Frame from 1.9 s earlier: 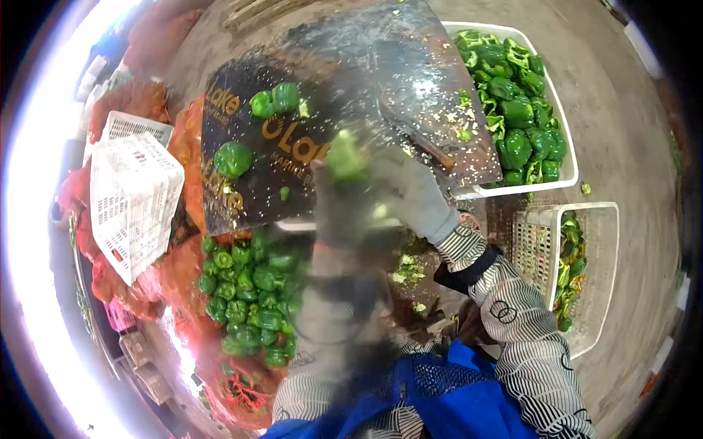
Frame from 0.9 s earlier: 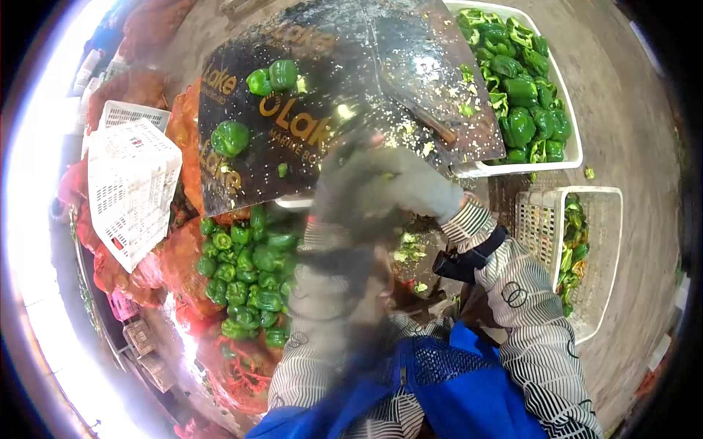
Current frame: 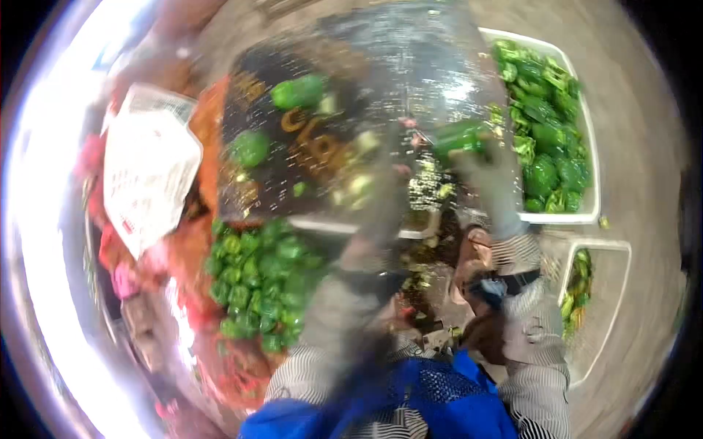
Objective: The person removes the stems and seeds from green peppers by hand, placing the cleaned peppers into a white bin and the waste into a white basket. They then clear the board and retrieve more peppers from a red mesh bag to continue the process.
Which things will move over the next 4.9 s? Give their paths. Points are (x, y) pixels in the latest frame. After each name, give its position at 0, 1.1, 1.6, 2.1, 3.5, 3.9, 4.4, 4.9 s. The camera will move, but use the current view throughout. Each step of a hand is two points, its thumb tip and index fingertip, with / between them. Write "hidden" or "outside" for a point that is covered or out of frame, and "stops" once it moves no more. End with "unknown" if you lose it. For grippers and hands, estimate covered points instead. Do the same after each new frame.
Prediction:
round green bell pepper: (249, 149) (366, 137) (328, 143) (331, 140) (330, 197) (359, 204) (351, 195) (347, 210)
left hand: (400, 171)/(387, 136) (375, 148)/(357, 118) (310, 159)/(314, 150) (309, 157)/(311, 146) (309, 203)/(330, 176) (357, 209)/(347, 178) (365, 210)/(358, 174) (353, 221)/(351, 188)
right hand: (461, 156)/(469, 137) (380, 162)/(365, 143) (369, 212)/(357, 191) (378, 215)/(362, 190) (338, 229)/(321, 200) (353, 239)/(352, 202) (350, 235)/(350, 206) (347, 241)/(341, 229)

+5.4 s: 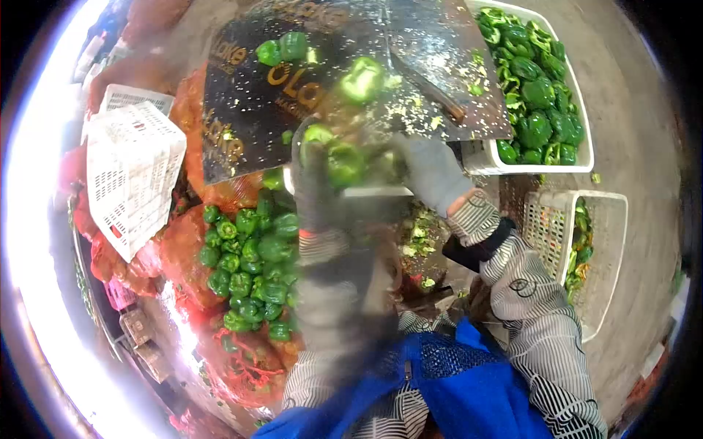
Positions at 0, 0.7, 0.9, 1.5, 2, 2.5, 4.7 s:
round green bell pepper: (335, 157) (417, 123) (527, 80) (383, 83) (379, 114) (388, 129) (544, 9)
left hand: (321, 133)/(324, 115) (395, 119)/(386, 101) (438, 99)/(426, 63) (398, 103)/(372, 66) (408, 116)/(358, 76) (411, 149)/(380, 84) (376, 76)/(361, 45)
right hand: (400, 164)/(394, 147) (424, 134)/(427, 103) (523, 94)/(534, 73) (563, 98)/(567, 85) (405, 140)/(405, 96) (400, 175)/(392, 128) (541, 4)/(559, 1)

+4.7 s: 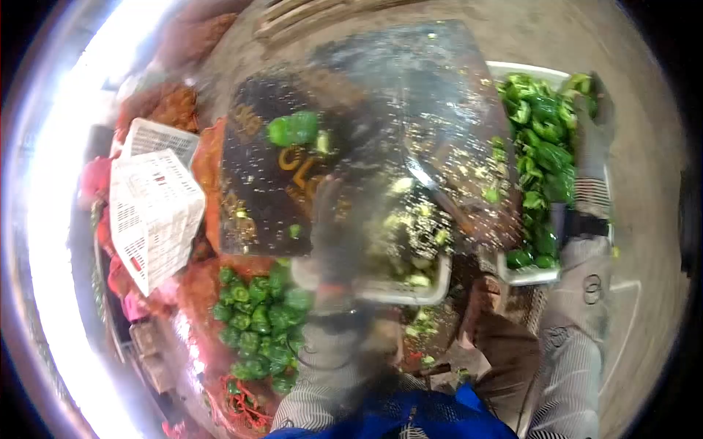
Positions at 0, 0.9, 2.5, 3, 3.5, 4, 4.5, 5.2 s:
small green bell pepper: (280, 132) hidden (369, 277) (361, 275) (369, 275) (365, 245) (409, 225) (540, 142)
dark green bell pepper: (303, 127) (303, 127) (303, 127) (303, 127) (303, 127) (303, 127) (303, 127) (392, 183)
left hand: (368, 215)/(351, 183) (358, 226)/(351, 187) (372, 300)/(371, 268) (338, 280)/(341, 260) (354, 284)/(338, 273) (368, 251)/(378, 251) (417, 245)/(413, 218) (400, 198)/(387, 164)
right hand: (577, 89)/(597, 78) (443, 190)/(431, 161) (355, 325)/(367, 295) (346, 319)/(353, 295) (365, 294)/(367, 275) (389, 328)/(383, 318) (424, 273)/(427, 239) (532, 156)/(530, 135)

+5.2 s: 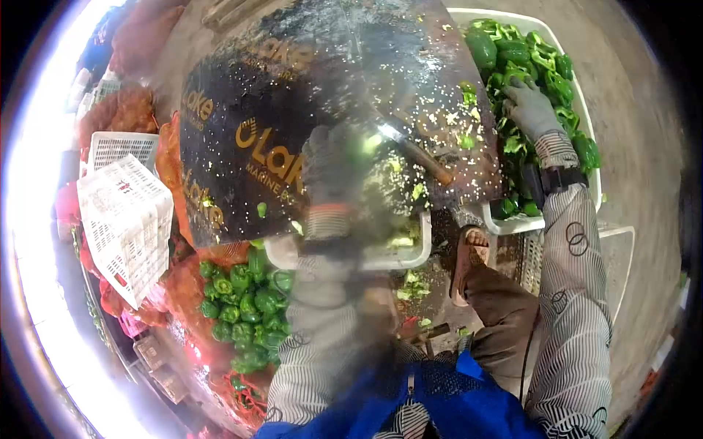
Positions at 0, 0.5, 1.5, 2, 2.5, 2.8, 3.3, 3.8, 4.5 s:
dark green bell pepper: (358, 143) (344, 246) (358, 295) (301, 270) (291, 239) (473, 165) (523, 89) (542, 76) hidden
black board with orange lettering: (335, 119) (335, 119) (335, 119) (335, 119) (335, 119) (335, 119) (335, 119) (343, 108) (348, 103)
left hand: (367, 155)/(348, 121) (363, 251)/(352, 215) (374, 307)/(361, 239) (265, 269)/(266, 231) (266, 237)/(269, 214) (458, 224)/(456, 185) (418, 203)/(409, 166) (358, 226)/(366, 196) (352, 184)/(336, 145)
right hand: (509, 98)/(504, 77) (366, 304)/(338, 287) (363, 318)/(357, 292) (350, 298)/(347, 270) (357, 298)/(352, 262) (481, 190)/(492, 146) (535, 93)/(548, 77) (551, 76)/(559, 61) (496, 79)/(503, 64)

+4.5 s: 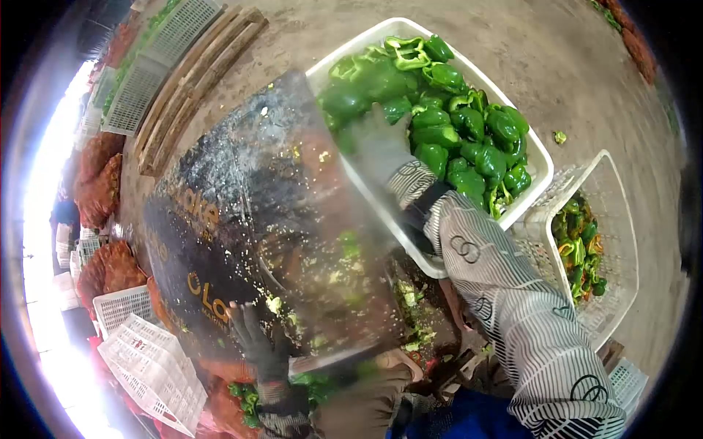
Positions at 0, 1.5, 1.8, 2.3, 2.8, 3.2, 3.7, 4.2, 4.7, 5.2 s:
black board with orange lettering: (269, 225) (274, 232) (274, 232) (274, 232) (274, 232) (274, 232) (274, 232) (274, 232) (274, 232) (246, 268)
left hand: (276, 323)/(247, 303) (264, 294)/(244, 286) (264, 296)/(246, 286) (263, 297)/(247, 286) (259, 297)/(242, 286) (263, 297)/(246, 286) (254, 301)/(239, 290) (252, 327)/(238, 315) outside outside
right hand: (359, 147)/(362, 121) (378, 176)/(365, 149) (487, 111)/(486, 88) (425, 106)/(432, 69) (428, 140)/(434, 101) (405, 183)/(408, 144) (400, 118)/(396, 95) (423, 116)/(413, 102) (364, 384)/(353, 364) (361, 391)/(350, 375)

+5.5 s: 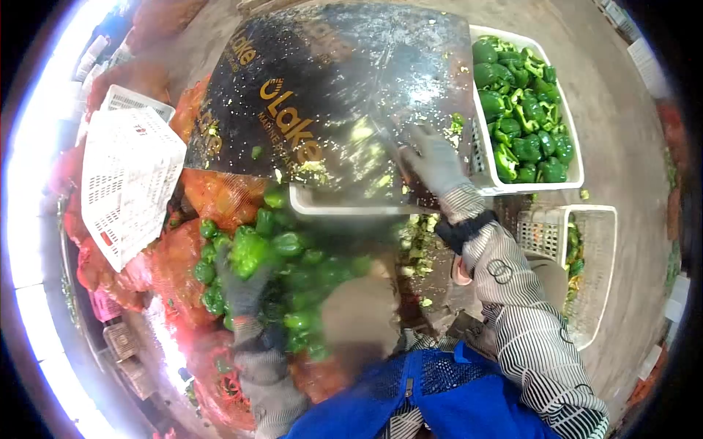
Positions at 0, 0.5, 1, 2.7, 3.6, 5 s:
large green bell pepper: (250, 254) (356, 147) (361, 145) (345, 141) (368, 160) (372, 154)
wooden-handled knife: (393, 151) (378, 156) hidden (420, 119) stops
left hand: (269, 259)/(231, 239) (354, 136)/(334, 123) (363, 139)/(348, 124) (349, 132)/(338, 123) (360, 143)/(349, 116) (360, 144)/(355, 130)
right hand: (411, 147)/(415, 127) (394, 173)/(396, 154) (383, 184)/(387, 177) (359, 146)/(353, 120) (372, 157)/(365, 138) (378, 188)/(369, 160)

